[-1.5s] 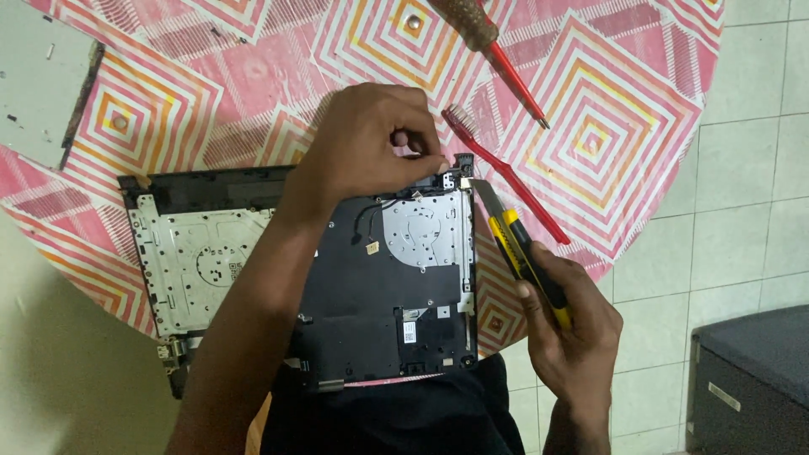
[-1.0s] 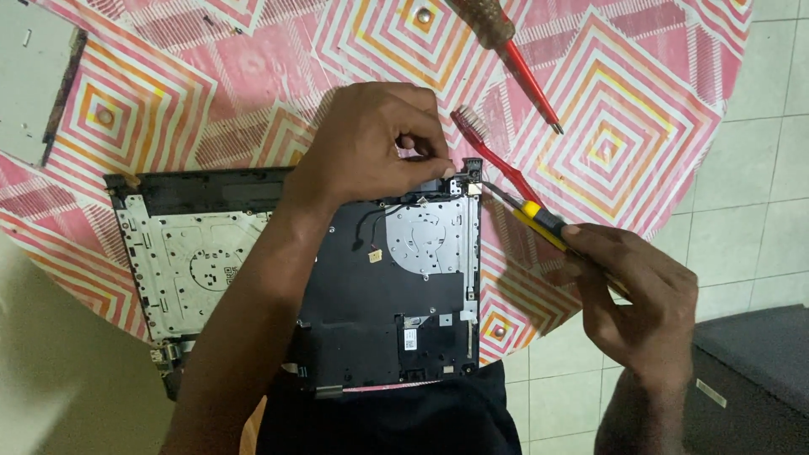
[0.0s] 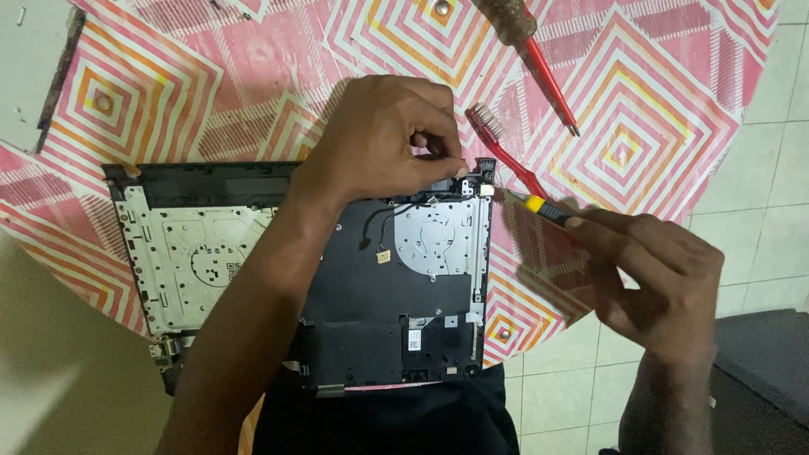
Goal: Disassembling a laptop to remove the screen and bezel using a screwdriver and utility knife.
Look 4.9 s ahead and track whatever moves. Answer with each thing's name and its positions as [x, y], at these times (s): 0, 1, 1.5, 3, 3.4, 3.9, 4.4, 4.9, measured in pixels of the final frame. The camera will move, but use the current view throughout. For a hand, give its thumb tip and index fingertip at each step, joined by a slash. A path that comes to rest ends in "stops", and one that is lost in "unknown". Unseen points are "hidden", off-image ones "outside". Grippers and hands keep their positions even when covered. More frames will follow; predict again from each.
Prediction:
black laptop chassis: [311, 278] [311, 278] [311, 278] [304, 276] [275, 329] [269, 344] [278, 345] [277, 342]
yellow and black utility knife: [571, 224] [578, 213] [581, 218] [618, 212] stops
red toothbrush: [526, 176] [526, 176] [526, 176] [561, 224] [557, 301] [584, 331] [564, 324] [591, 325]
left hand: [472, 162]/[456, 159] [469, 162]/[454, 161] [471, 166]/[453, 161] [402, 175]/[396, 168] [410, 258]/[398, 260] [412, 277]/[400, 280] [423, 288]/[414, 289] [423, 282]/[418, 287]
right hand: [584, 253]/[569, 231] [590, 231]/[581, 210] [607, 235]/[590, 222] [578, 278]/[588, 250] [577, 332]/[581, 319] [623, 369]/[610, 359] [618, 357]/[600, 343] [641, 356]/[620, 340]

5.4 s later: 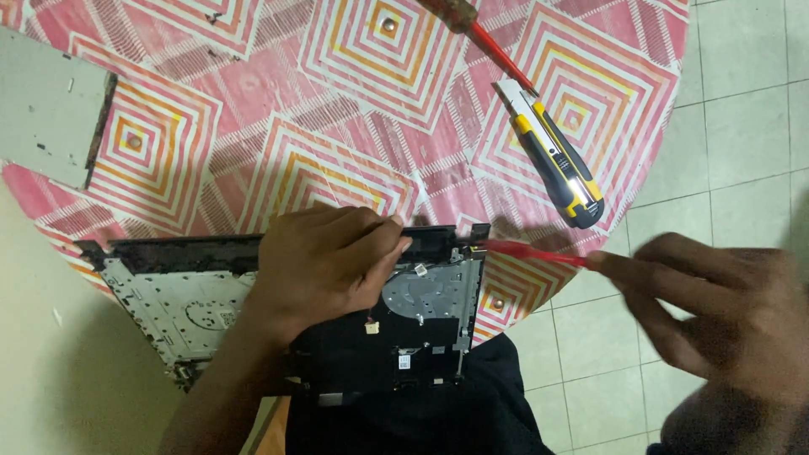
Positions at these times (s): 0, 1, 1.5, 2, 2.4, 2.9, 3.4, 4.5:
black laptop chassis: [295, 321] [294, 319] [296, 324] [316, 327] [308, 341] [289, 344] [285, 340] [290, 345]
yellow and black utility knife: [554, 153] [554, 153] [554, 153] [554, 153] [541, 147] [558, 253] [576, 275] [586, 284]
red toothbrush: [566, 259] [567, 256] [545, 213] [458, 186] stops
left hand: [405, 236]/[392, 241] [402, 235]/[394, 236] [402, 239]/[388, 246] [412, 245]/[406, 230] [415, 245]/[408, 233] [400, 254]/[392, 242] [412, 258]/[399, 243] [423, 261]/[410, 249]
right hand: [632, 284]/[588, 254] [634, 279]/[612, 271] [579, 247]/[562, 229] [486, 213]/[475, 190] [525, 165]/[554, 126] [534, 266]/[549, 219] [576, 267]/[544, 275] [560, 290]/[544, 285]

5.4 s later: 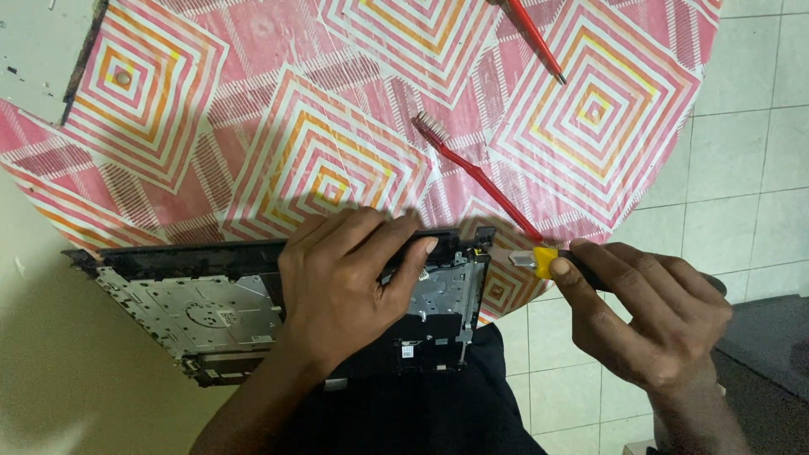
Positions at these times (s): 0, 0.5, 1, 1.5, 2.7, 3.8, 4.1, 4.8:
black laptop chassis: [293, 312] [294, 311] [297, 309] [298, 310] [306, 307] [307, 307] [306, 304] [307, 297]
yellow and black utility knife: [604, 272] [599, 268] [604, 271] [624, 269] [614, 266] [617, 265] stops
right hand: [573, 265]/[553, 264] [550, 265]/[551, 264] [567, 265]/[560, 271] [561, 265]/[558, 272] [574, 257]/[586, 281] [573, 263]/[577, 269] [566, 266]/[565, 265] [575, 255]/[569, 268]

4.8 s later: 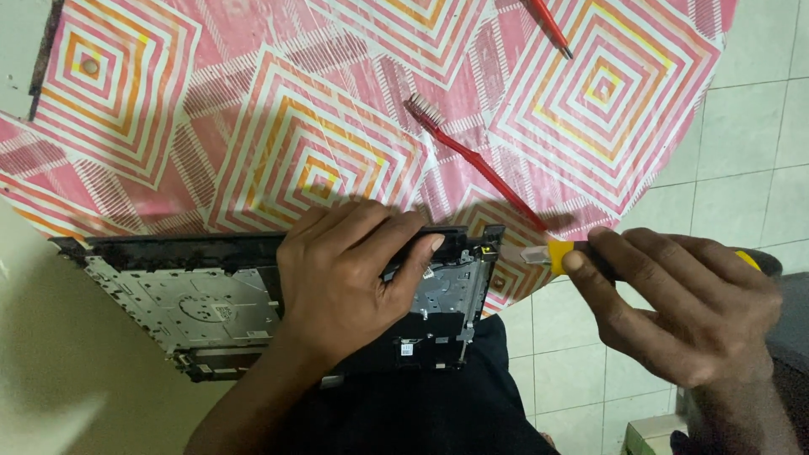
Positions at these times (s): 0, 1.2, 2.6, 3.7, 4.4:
black laptop chassis: [291, 306] [294, 306] [291, 307] [297, 307] [308, 310]
yellow and black utility knife: [632, 260] [614, 261] [580, 273] [598, 263] [611, 272]
right hand: [581, 253]/[574, 267] [561, 253]/[574, 272] [555, 273]/[547, 261] [569, 246]/[563, 254] [570, 259]/[580, 275]

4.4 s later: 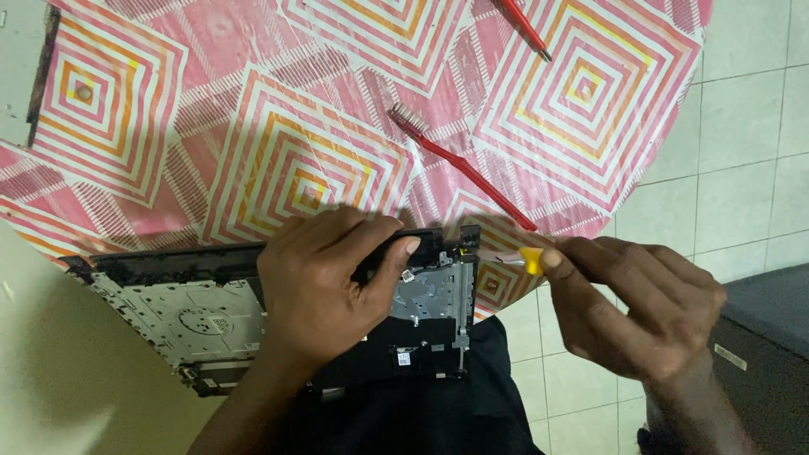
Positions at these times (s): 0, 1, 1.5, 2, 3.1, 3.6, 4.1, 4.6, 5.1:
yellow and black utility knife: [588, 268] [601, 253] [536, 132] [522, 117] [536, 125] stops
red toothbrush: [459, 163] [459, 163] [459, 163] [459, 163] [556, 250] [593, 254] [547, 265] [558, 248] [575, 260]
left hand: [411, 233]/[402, 232] [418, 227]/[402, 232] [419, 225]/[406, 222] [424, 245]/[414, 235] [419, 232]/[407, 233] [422, 239]/[405, 242] [428, 243]/[414, 239] [423, 235]/[407, 235] [415, 232]/[401, 222]
right hand: [550, 257]/[560, 273] [586, 242]/[585, 260] [505, 134]/[523, 99] [517, 142]/[529, 98] [607, 260]/[583, 240] [648, 255]/[620, 242] [598, 273]/[567, 249] [605, 265]/[576, 236] [610, 264]/[592, 246]

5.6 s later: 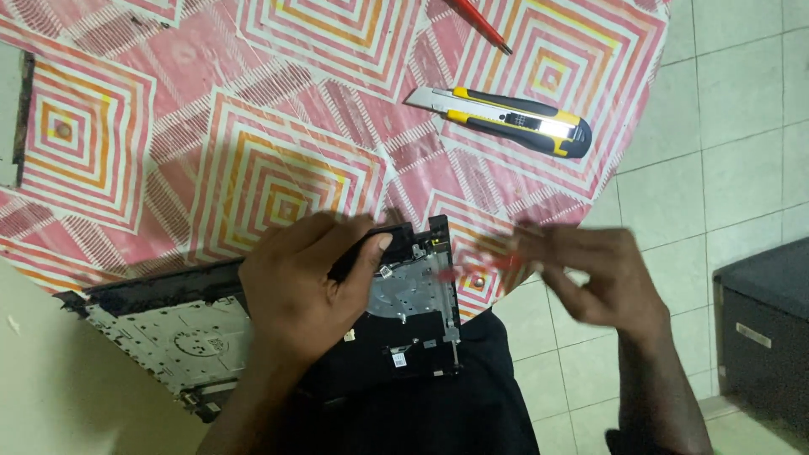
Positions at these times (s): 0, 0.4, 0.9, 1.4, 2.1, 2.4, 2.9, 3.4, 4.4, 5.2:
black laptop chassis: [282, 327] [276, 325] [278, 320] [275, 326] [267, 328] [271, 332] [272, 332] [271, 325] [281, 304] [266, 314]
yellow and black utility knife: [503, 120] [503, 120] [503, 120] [503, 120] [503, 120] [503, 120] [503, 120] [503, 120] [493, 114] [521, 262]
red toothbrush: [499, 263] [497, 300] [494, 308] [486, 245] [529, 238] [461, 264] [446, 263] [483, 183] [443, 147] [443, 147]
left hand: [385, 236]/[374, 226] [381, 232]/[367, 228] [372, 226]/[367, 215] [383, 234]/[368, 228] [369, 237]/[367, 230] [337, 253]/[368, 217] [330, 253]/[366, 217] [360, 240]/[361, 210] [377, 202]/[382, 186] [363, 227]/[362, 211]
right hand: [535, 265]/[515, 246] [525, 294]/[513, 289] [535, 303]/[506, 298] [546, 251]/[511, 237] [578, 237]/[564, 234] [526, 265]/[495, 253] [516, 276]/[481, 257] [518, 217]/[511, 184] [489, 132]/[488, 86] [518, 266]/[494, 233]

